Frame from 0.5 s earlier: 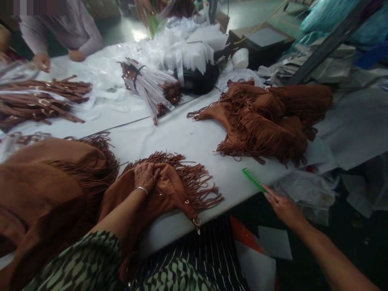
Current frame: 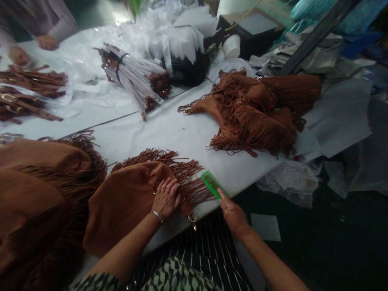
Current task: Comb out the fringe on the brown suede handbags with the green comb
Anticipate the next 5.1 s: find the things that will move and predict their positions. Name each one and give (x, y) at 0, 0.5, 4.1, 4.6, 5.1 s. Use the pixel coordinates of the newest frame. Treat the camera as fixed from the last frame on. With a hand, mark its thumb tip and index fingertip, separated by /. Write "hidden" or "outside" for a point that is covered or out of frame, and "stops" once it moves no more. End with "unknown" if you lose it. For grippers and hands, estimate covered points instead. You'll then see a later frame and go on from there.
green plastic comb: (213, 186) (178, 174) (287, 75) (260, 105) (236, 130)
brown suede fringed handbag: (133, 198) (125, 202) outside stops
brown suede fringed handbag: (259, 116) (259, 116) (286, 97) (236, 136) (186, 174)
right hand: (223, 199)/(221, 188) (188, 185)/(185, 176) (290, 93)/(294, 96) unknown

